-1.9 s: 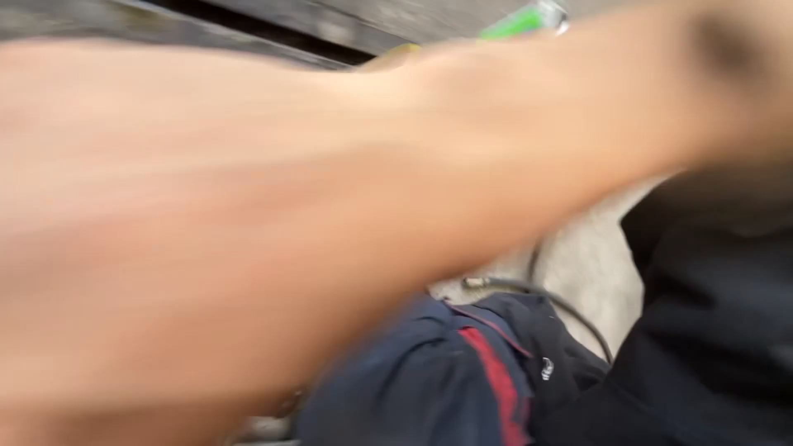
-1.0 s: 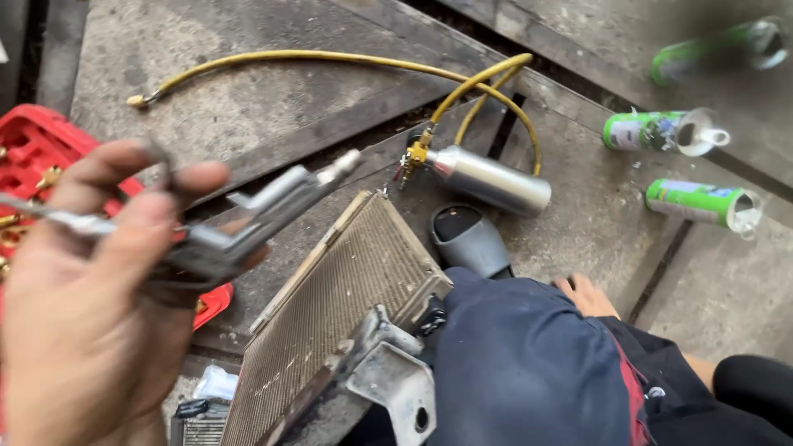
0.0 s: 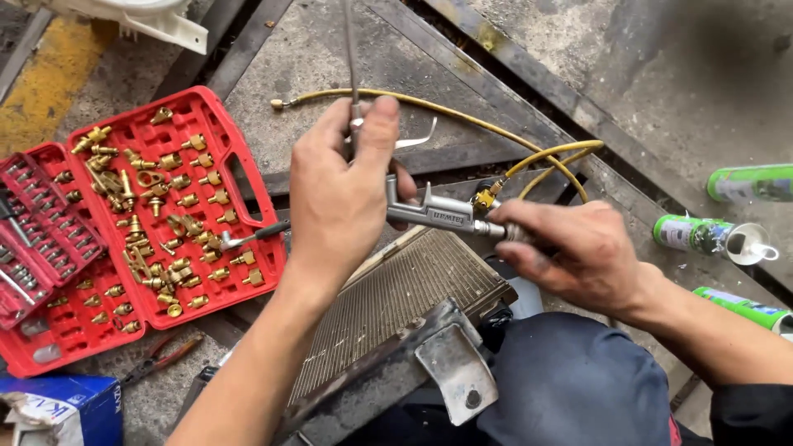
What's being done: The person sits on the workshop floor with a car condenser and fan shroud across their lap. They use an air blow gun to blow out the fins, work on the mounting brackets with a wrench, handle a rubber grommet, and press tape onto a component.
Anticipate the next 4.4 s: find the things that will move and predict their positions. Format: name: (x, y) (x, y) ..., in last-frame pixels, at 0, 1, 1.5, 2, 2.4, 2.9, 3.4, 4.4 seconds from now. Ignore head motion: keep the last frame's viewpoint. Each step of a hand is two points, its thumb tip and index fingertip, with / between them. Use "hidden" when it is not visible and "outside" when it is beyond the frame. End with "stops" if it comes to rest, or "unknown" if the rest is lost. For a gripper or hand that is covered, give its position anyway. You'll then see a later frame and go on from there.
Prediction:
silver air blow gun: (403, 208) hidden hidden hidden (566, 213) (527, 223) (513, 233) (492, 230)
black air hose with coupler: (533, 240) hidden hidden hidden (650, 310) (601, 305) (577, 297) (555, 289)
car condenser with mounting brackets: (378, 322) (378, 322) (378, 322) (378, 322) (398, 326) (369, 343) (384, 337) (374, 331)
left hand: (392, 102)/(392, 141) (234, 92)/(239, 112) (341, 77)/(334, 74) (445, 336)/(426, 236) (386, 400)/(371, 331) (310, 445)/(284, 384) (351, 439)/(318, 370) (350, 423)/(321, 369)

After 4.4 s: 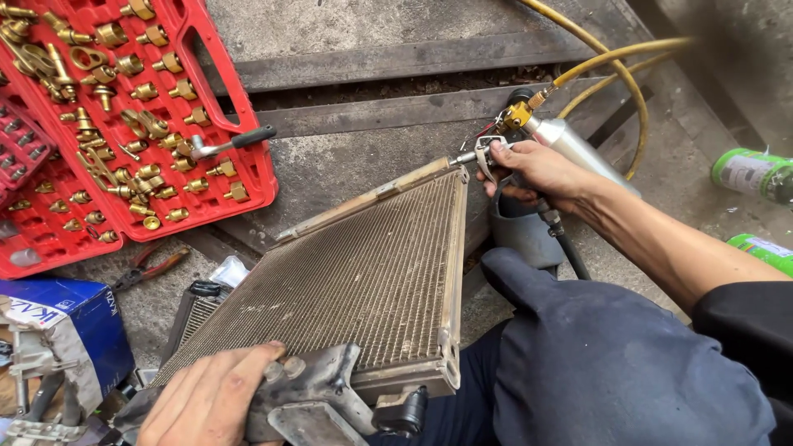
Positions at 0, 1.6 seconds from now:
silver air blow gun: (502, 167) (454, 201)
black air hose with coupler: (567, 248) (521, 256)
car condenser with mounting brackets: (341, 291) (313, 342)
left hand: (292, 414)/(268, 339) outside/(296, 426)
right hand: (491, 143)/(484, 179) (439, 179)/(439, 214)

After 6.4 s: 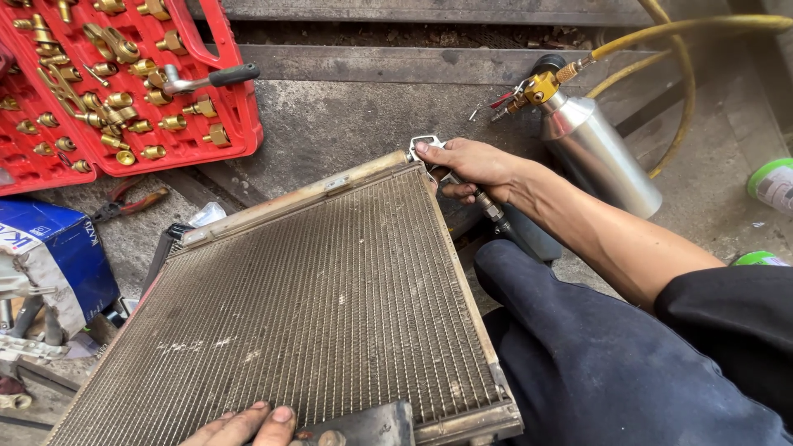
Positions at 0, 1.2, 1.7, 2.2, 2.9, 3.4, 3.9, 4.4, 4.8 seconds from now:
silver air blow gun: (439, 164) (437, 160) (436, 160) (450, 153) (455, 156) (461, 157) stops
black air hose with coupler: (508, 229) (506, 230) (510, 230) (520, 229) (525, 238) (539, 240) stops
car condenser with mounting brackets: hidden hidden hidden (307, 306) (290, 305) (301, 300) (290, 308) (280, 340) (252, 360)
black rubber grommet: hidden hidden hidden hidden (413, 412) (413, 412) (413, 412) (413, 412) (402, 400)
right hand: (419, 145)/(424, 178) (420, 142)/(427, 176) (418, 143)/(430, 176) (431, 137)/(438, 170) (438, 138)/(440, 172) (442, 138)/(448, 174) (443, 143)/(448, 176) (448, 144)/(451, 176) (450, 141)/(454, 173)

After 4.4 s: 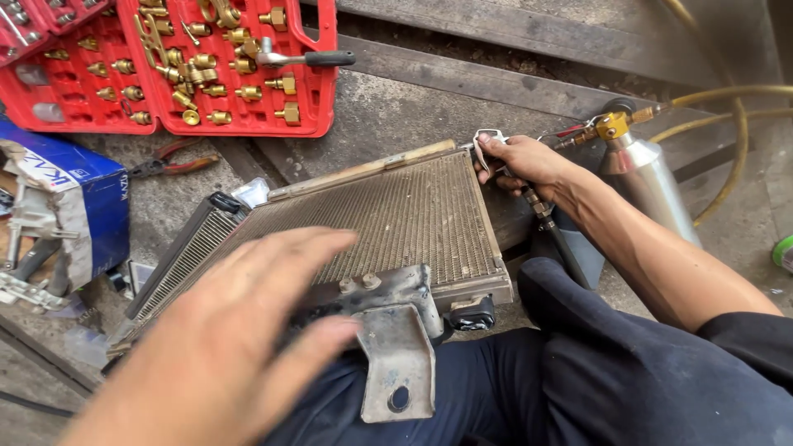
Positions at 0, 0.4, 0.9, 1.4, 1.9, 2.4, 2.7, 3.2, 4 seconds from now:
car condenser with mounting brackets: (353, 242) (332, 249) (342, 255) (340, 253) (342, 252) (353, 254) (338, 255) (345, 257) (343, 246)
black rubber grommet: (472, 315) (467, 300) (466, 308) (470, 307) hidden hidden hidden (471, 306) (442, 351)
left hand: (362, 351)/(350, 243) (460, 349)/(454, 309) (460, 360)/(451, 317) (444, 342)/(439, 324) (494, 352)/(461, 320) (462, 366)/(461, 296) (474, 338)/(446, 299) (466, 367)/(461, 312) (413, 328)/(392, 303)

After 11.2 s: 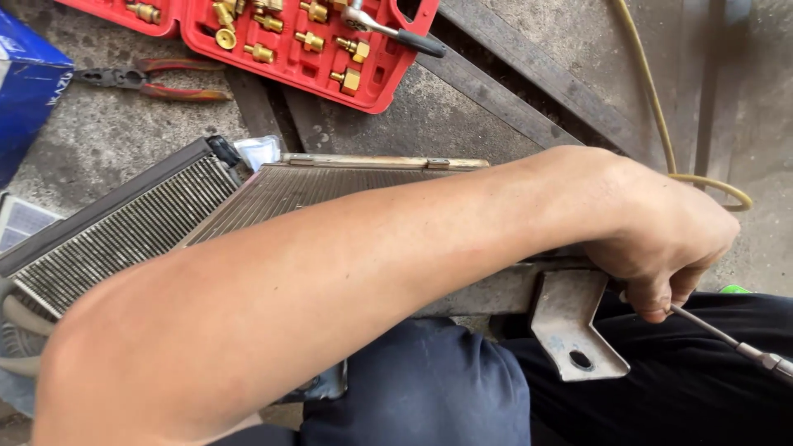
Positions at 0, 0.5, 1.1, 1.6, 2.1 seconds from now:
car condenser with mounting brackets: (359, 242) (363, 229) (378, 234) (420, 230) (455, 216)
left hand: (650, 321)/(666, 313) (643, 317)/(664, 307) (618, 314)/(635, 258) (642, 305)/(605, 242) (651, 305)/(617, 250)

